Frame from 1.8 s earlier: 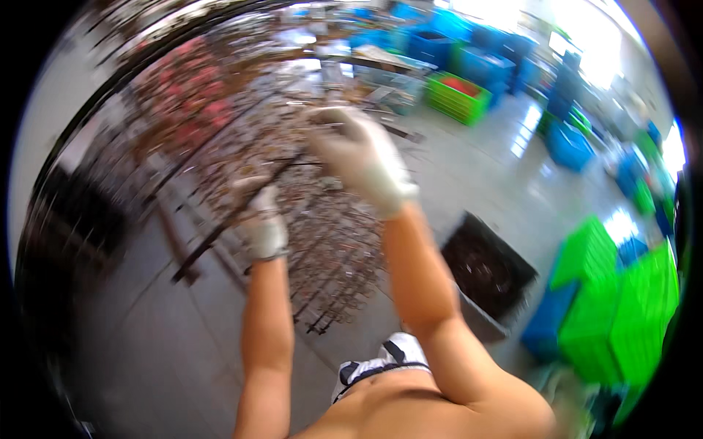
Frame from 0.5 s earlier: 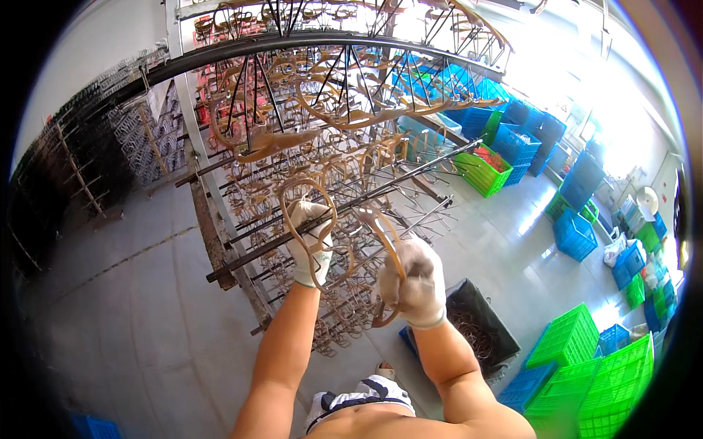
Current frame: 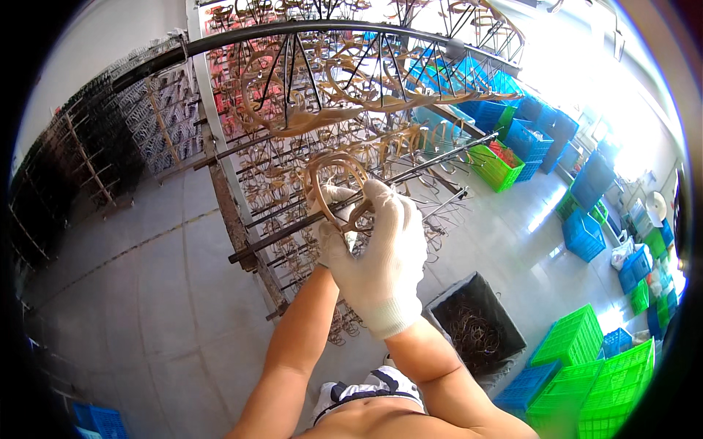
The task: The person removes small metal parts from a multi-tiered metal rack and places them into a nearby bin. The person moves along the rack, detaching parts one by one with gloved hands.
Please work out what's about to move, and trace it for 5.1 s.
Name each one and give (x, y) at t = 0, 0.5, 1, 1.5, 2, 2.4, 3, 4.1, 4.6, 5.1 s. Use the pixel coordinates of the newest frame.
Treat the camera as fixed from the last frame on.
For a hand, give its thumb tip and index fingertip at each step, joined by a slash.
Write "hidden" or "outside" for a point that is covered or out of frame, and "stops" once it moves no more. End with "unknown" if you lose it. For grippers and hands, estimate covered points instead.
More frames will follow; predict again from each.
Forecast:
metal hanger rod with prongs: (362, 196) (372, 187) (349, 182) (358, 172) (362, 171) (369, 173) (365, 177) (358, 183) (360, 192) (352, 197)
bunch of brown eyeglass frames: (341, 195) (308, 210) (435, 261) hidden hidden hidden hidden hidden hidden hidden
bunch of brown eyeglass frames: hidden hidden hidden (450, 157) (449, 148) (496, 165) (475, 166) (445, 187) (464, 191) (380, 217)
left hand: (352, 207)/(350, 204) (354, 238)/(351, 234) (326, 207)/(324, 199) (266, 216)/(289, 210) (281, 203)/(302, 194) (293, 201)/(314, 194) (304, 197)/(317, 196) (315, 200)/(324, 197) (328, 197)/(336, 198) (333, 198)/(340, 199)
right hand: (339, 228)/(374, 179) (320, 247)/(347, 188) (443, 258)/(458, 234) (502, 294)/(511, 285) (483, 157)/(500, 148) (516, 166)/(519, 164) (501, 164)/(513, 156) (468, 197)/(491, 170) (467, 197)/(494, 180) (397, 235)/(442, 198)

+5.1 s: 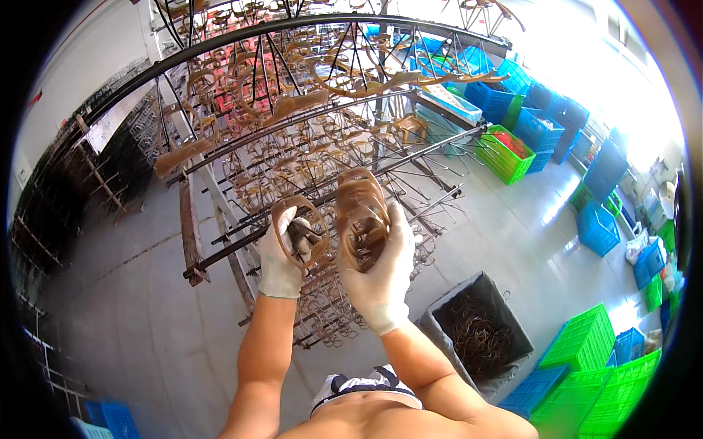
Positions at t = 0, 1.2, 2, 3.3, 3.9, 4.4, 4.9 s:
metal hanger rod with prongs: (330, 198) (336, 198) (366, 241) stops
metal hanger rod with prongs: (356, 247) (356, 247) (356, 247) (377, 273) stops
bunch of brown eyeglass frames: (361, 217) (348, 253) (487, 339) hidden hidden hidden hidden
bunch of brown eyeglass frames: hidden hidden hidden (418, 247) (417, 244) (449, 234) (403, 259)
left hand: (285, 206)/(295, 206) (297, 199)/(307, 200) (228, 325)/(226, 315) (302, 321)/(304, 310) (295, 321)/(298, 311) (302, 319)/(307, 308) (304, 318)/(308, 309)
right hand: (346, 245)/(396, 203) (331, 287)/(364, 236) (494, 323)/(511, 316) (420, 255)/(425, 238) (420, 255)/(423, 235) (446, 240)/(458, 228) (401, 270)/(416, 251)

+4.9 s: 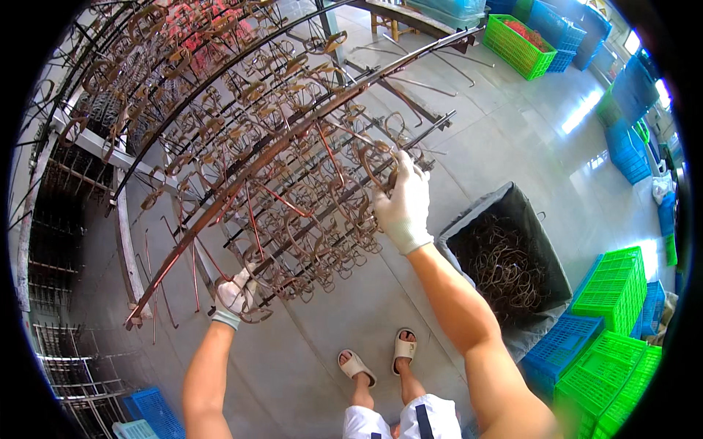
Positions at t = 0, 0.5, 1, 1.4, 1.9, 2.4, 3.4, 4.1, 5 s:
metal hanger rod with prongs: (333, 206) (327, 214) (315, 219) (319, 216) (341, 198) (313, 222) (309, 228) (324, 210) (337, 204)
bunch of brown eyeglass frames: (381, 170) (360, 198) (377, 196) (308, 236) (502, 253) hidden hidden hidden hidden
bunch of brown eyeglass frames: hidden hidden hidden hidden hidden (259, 271) (229, 291) (517, 280) hidden
left hand: (250, 280)/(252, 266) (256, 278)/(255, 264) (255, 280)/(251, 264) (254, 277)/(252, 263) (242, 275)/(245, 263) (258, 276)/(255, 261) (260, 277)/(263, 260) (244, 263)/(239, 279) (233, 272)/(231, 283)
right hand: (381, 190)/(403, 155) (365, 214)/(386, 186) (370, 217)/(382, 193) (311, 257)/(328, 218) (497, 270)/(518, 254) (268, 288)/(275, 256) (243, 309)/(246, 279) (513, 285)/(530, 272) (429, 155)/(444, 136)

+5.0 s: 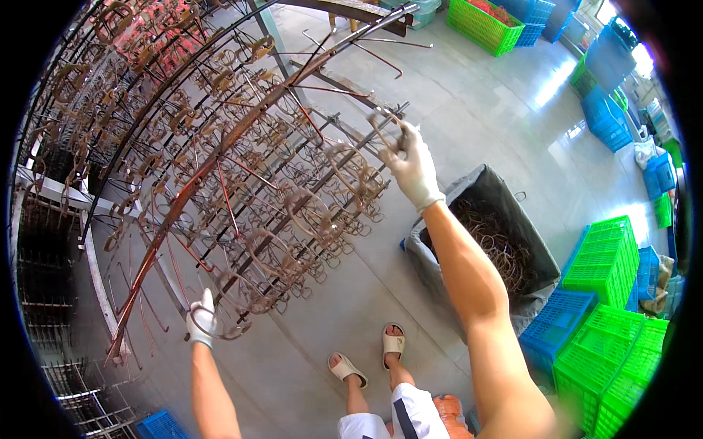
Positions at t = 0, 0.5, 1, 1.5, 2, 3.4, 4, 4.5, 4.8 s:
metal hanger rod with prongs: (294, 214) (298, 208) (293, 210) (291, 217) (287, 222) (288, 218) (278, 232) (282, 221) (278, 228)
bunch of brown eyeglass frames: (387, 132) (392, 125) (335, 169) (311, 215) (318, 209) (327, 258) (264, 250) (445, 246) hidden
left hand: (208, 291)/(209, 301) (209, 287)/(206, 300) (209, 284)/(208, 297) (209, 282)/(212, 297) (210, 284)/(213, 298) (210, 282)/(213, 296) (233, 288)/(226, 280) stops
right hand: (385, 152)/(401, 128) (395, 136)/(407, 115) (344, 190)/(357, 155) (316, 230)/(332, 197) (322, 217)/(341, 187) (321, 279)/(333, 255) (277, 263)/(279, 232) (431, 261)/(457, 243) (413, 276)/(425, 252)

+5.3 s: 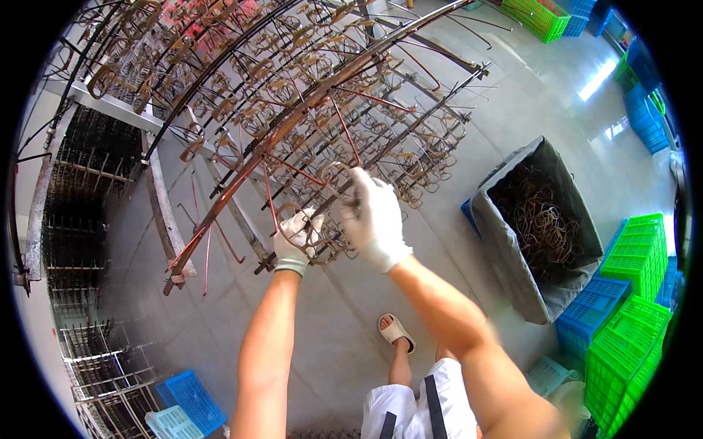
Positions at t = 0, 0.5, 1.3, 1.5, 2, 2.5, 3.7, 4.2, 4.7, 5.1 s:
metal hanger rod with prongs: (368, 165) (374, 164) (372, 170) (373, 165) (368, 163) (360, 131) (308, 109) stops
bunch of brown eyeglass frames: (341, 189) (348, 185) (333, 244) (297, 237) (328, 222) (541, 246) hidden hidden hidden hidden
bunch of brown eyeglass frames: hidden hidden hidden hidden hidden hidden (496, 128) (442, 147) (424, 167) (439, 166)
left hand: (320, 219)/(315, 212) (318, 214)/(314, 209) (322, 217)/(320, 210) (319, 225)/(322, 216) (322, 213)/(310, 214) (306, 235)/(292, 223) (342, 228)/(334, 221) stops
right hand: (350, 207)/(353, 178) (354, 186)/(358, 165) (337, 244)/(341, 217) (304, 256)/(314, 218) (334, 244)/(340, 221) (538, 255)/(548, 247) (486, 128)/(492, 119) (439, 156)/(452, 136) (429, 176)/(442, 156) (432, 178)/(443, 161)

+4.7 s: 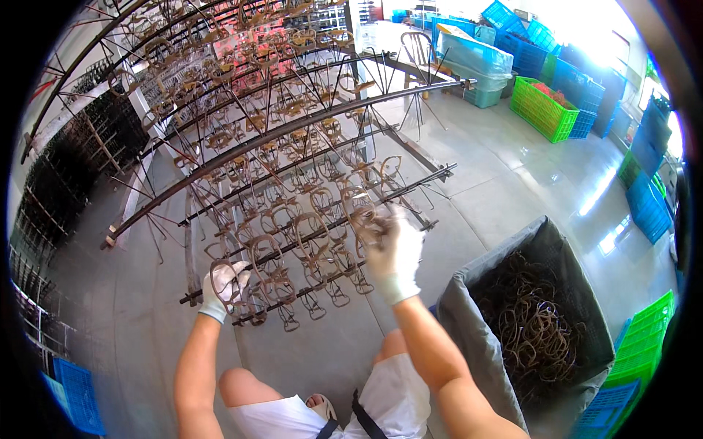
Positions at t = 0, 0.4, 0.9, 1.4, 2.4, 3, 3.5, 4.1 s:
metal hanger rod with prongs: (321, 230) (311, 235) (309, 239) (311, 237) (294, 248) (303, 245) (325, 231) (322, 228)
bunch of brown eyeglass frames: (368, 217) (388, 213) (356, 227) (504, 276) hidden hidden hidden hidden
bunch of brown eyeglass frames: hidden hidden hidden hidden (214, 294) (477, 292) hidden hidden
bunch of brown eyeglass frames: hidden hidden hidden hidden hidden hidden (428, 199) (445, 216)
left hand: (246, 276)/(244, 267) (247, 275)/(245, 266) (249, 273)/(247, 265) (250, 272)/(247, 265) (231, 269)/(240, 261) (239, 268)/(228, 268) (239, 261)/(230, 275) (240, 263)/(231, 277)
right hand: (375, 232)/(397, 204) (375, 231)/(395, 206) (349, 247)/(375, 219) (488, 285)/(507, 270) (220, 310)/(226, 277) (456, 308)/(477, 291) (426, 234)/(456, 208) (435, 207)/(445, 200)

